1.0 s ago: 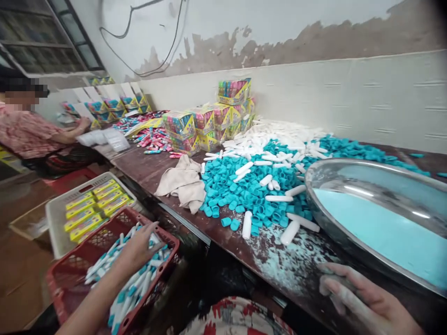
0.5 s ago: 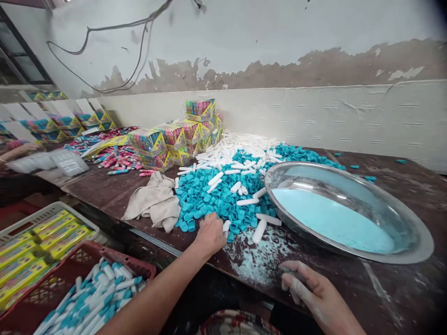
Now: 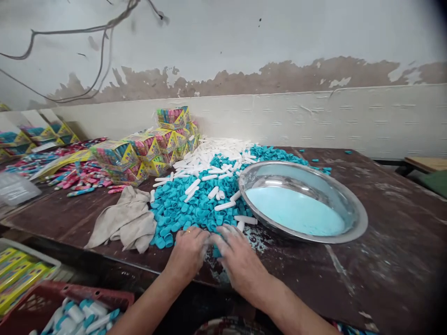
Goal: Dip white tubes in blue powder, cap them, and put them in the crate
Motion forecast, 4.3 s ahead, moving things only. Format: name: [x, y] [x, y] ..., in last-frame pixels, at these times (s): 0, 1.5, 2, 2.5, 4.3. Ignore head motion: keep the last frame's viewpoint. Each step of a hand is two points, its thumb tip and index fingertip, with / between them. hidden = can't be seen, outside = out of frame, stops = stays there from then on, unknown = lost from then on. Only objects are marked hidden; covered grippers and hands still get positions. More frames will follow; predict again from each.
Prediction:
white tube: [210, 241] [282, 208] [278, 211] [276, 208] [189, 238]
left hand: [207, 242]/[210, 243] [263, 203]/[258, 206] [261, 203]/[256, 207] [259, 204]/[253, 211] [195, 234]/[196, 233]
right hand: [226, 257]/[213, 239] [291, 208]/[284, 211] [288, 212]/[282, 214] [283, 214]/[279, 214] unknown

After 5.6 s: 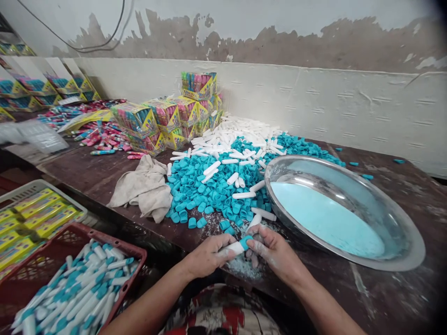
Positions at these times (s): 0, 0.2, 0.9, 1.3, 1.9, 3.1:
white tube: [234, 248] [239, 251] [237, 252] [196, 233] [206, 227] [211, 252]
blue cap: [246, 243] [250, 246] [245, 250] [202, 225] [208, 212] hidden
blue cap: [230, 231] [230, 231] [230, 231] [222, 226] [225, 232] [218, 250]
left hand: [237, 253]/[236, 257] [248, 260]/[241, 257] [229, 254]/[230, 250] [203, 232]/[199, 233] [222, 231]/[222, 229] [207, 254]/[210, 250]
right hand: [246, 240]/[248, 240] [251, 246]/[254, 246] [246, 249]/[249, 249] [225, 227]/[226, 228] [228, 241]/[230, 224] [218, 250]/[223, 248]

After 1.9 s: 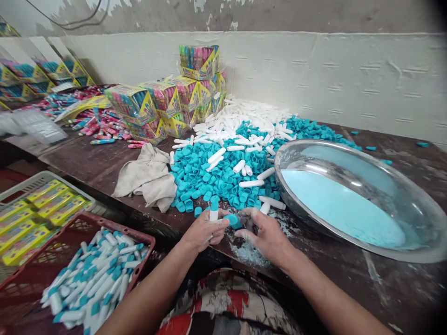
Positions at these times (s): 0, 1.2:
white tube: [214, 217] [219, 241]
blue cap: [233, 221] [226, 239]
left hand: [231, 221]/[230, 218] [214, 242]/[217, 239]
right hand: [236, 231]/[238, 214] [227, 240]/[231, 238]

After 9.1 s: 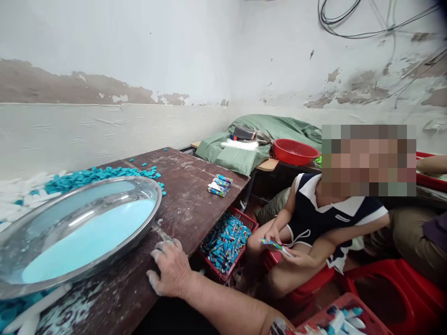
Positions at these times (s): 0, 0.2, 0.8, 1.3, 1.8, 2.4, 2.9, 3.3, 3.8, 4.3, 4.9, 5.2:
white tube: hidden hidden hidden outside outside outside [42, 249] [95, 236] [84, 250] [71, 259] [74, 252] [78, 234]
right hand: [148, 278]/[152, 258] [148, 279]/[152, 258] [150, 276]/[151, 256] [152, 268]/[150, 255] [149, 270]/[146, 257] outside [35, 263]/[38, 262] [103, 237]/[104, 245] [98, 242]/[93, 248] [87, 254]/[83, 260] [88, 255]/[81, 255] [85, 242]/[87, 241]

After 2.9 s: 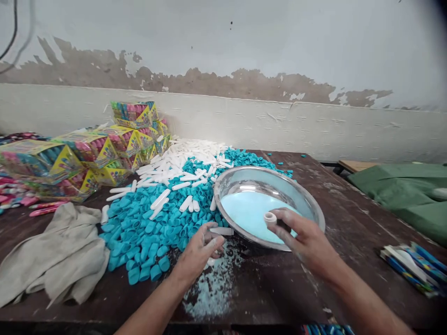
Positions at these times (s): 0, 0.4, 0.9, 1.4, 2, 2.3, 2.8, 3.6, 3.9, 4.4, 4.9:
white tube: [271, 220] [258, 213] [252, 219] [247, 220] [251, 218] [262, 210] [267, 203] [209, 215] [156, 268] [149, 273] [174, 282]
blue cap: [190, 271] [190, 271] [190, 271] [190, 271] [190, 271] [190, 271] [190, 271] [190, 271] [190, 271] [192, 272] [199, 263]
left hand: [223, 234]/[218, 224] [237, 217]/[227, 208] [236, 215]/[224, 206] [236, 216]/[225, 206] [235, 216]/[223, 208] [245, 216]/[240, 201] [260, 209]/[264, 206] [213, 222]/[213, 216] [160, 267]/[163, 260] [154, 276]/[160, 267] [176, 290]/[182, 282]
right hand: [266, 228]/[261, 224] [261, 218]/[260, 224] [260, 220]/[256, 223] [254, 225]/[251, 227] [255, 226]/[254, 224] [264, 219]/[263, 219] [282, 213]/[265, 197] [278, 243]/[268, 228] [214, 272]/[205, 275] [199, 268]/[190, 272] [197, 264]/[199, 261]

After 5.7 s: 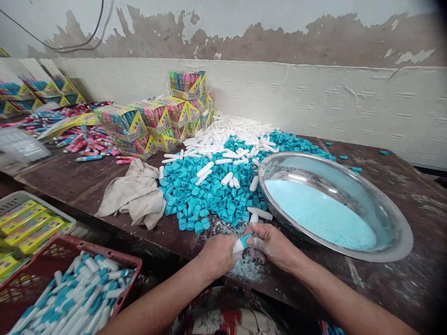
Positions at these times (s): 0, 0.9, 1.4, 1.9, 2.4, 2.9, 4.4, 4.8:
white tube: [238, 246] [205, 241] [188, 238] [171, 242] [172, 244] [204, 255] hidden hidden
white tube: [227, 179] [227, 179] [227, 179] [227, 179] [227, 179] [227, 179] [230, 176] [244, 227]
blue cap: [247, 241] [212, 232] [194, 227] [177, 231] [177, 234] hidden hidden hidden
blue cap: hidden hidden hidden [204, 222] [203, 220] [215, 247] hidden hidden

